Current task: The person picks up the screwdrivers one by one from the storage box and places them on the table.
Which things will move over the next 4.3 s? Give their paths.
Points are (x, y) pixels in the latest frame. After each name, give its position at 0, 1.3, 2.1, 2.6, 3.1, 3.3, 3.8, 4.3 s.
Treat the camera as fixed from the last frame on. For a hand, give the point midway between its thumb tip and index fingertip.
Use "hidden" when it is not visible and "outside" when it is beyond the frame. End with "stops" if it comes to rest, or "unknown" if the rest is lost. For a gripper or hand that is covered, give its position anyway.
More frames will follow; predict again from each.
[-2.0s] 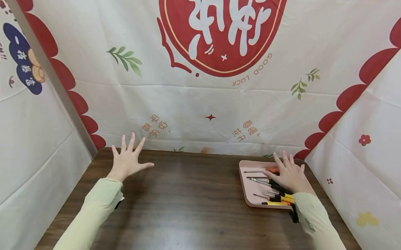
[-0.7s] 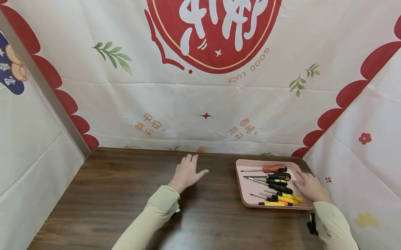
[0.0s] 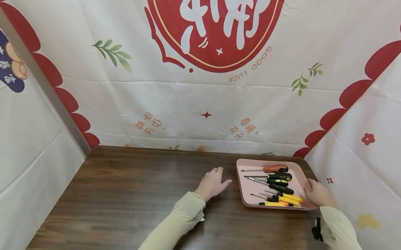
pink plastic tray: (274, 184) (275, 184) (274, 184) (271, 184) (261, 184) (255, 185) (237, 184) (217, 184)
left hand: (233, 174) (248, 182) (246, 182) (243, 181) (231, 182) (224, 182) (206, 182) (188, 182)
right hand: (314, 185) (319, 189) (317, 191) (316, 192) (305, 192) (299, 193) (281, 193) (261, 192)

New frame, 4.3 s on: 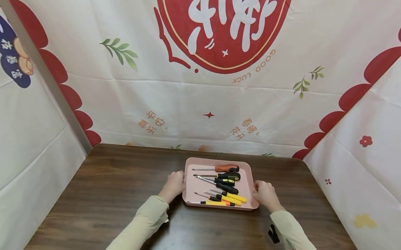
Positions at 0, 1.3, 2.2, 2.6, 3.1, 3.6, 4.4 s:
pink plastic tray: (219, 183) (192, 181) stops
orange-handled screwdriver: (217, 169) (217, 169) (217, 169) (217, 169) (217, 169) (192, 166) (193, 166)
left hand: (190, 182) (162, 179) (163, 176) (163, 174) (163, 175) (162, 175) (163, 172)
right hand: (262, 192) (233, 187) (233, 184) (232, 174) (222, 164) (218, 164) (216, 165)

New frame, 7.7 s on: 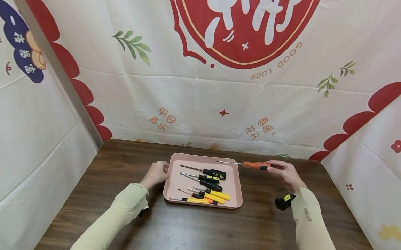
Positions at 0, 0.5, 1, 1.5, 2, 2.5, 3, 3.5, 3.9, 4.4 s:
orange-handled screwdriver: (246, 165) (258, 165) (266, 167) (271, 168) (270, 170) (267, 170) (266, 170) stops
right hand: (273, 165) (284, 167) (293, 171) (299, 173) (296, 175) (293, 176) (289, 176) stops

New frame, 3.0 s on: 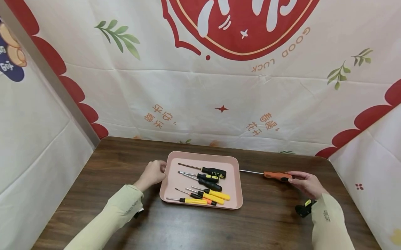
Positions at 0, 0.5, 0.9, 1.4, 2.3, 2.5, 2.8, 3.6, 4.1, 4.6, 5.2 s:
right hand: (294, 175) (291, 176) (290, 176) (291, 174) (294, 168) (293, 166) (286, 158) (253, 158) (236, 160) (224, 164) (222, 170)

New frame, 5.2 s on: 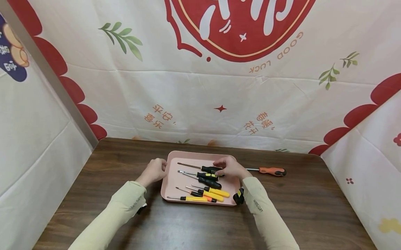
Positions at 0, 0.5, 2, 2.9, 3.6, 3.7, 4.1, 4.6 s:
black screwdriver with yellow dots: (204, 169) (204, 169) (205, 165) (215, 162) (228, 160) (231, 160) (241, 160) (254, 162)
right hand: (221, 168) (223, 170) (225, 167) (235, 163) (249, 161) (252, 161) (263, 162) (276, 164)

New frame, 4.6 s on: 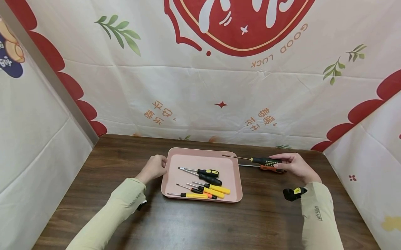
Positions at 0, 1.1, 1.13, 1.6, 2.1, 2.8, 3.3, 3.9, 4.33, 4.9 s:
black screwdriver with yellow dots: (256, 160) (273, 168) (274, 168) (275, 170) (273, 173) (270, 177) stops
right hand: (278, 161) (297, 170) (297, 170) (298, 172) (296, 174) (291, 177) (290, 178) stops

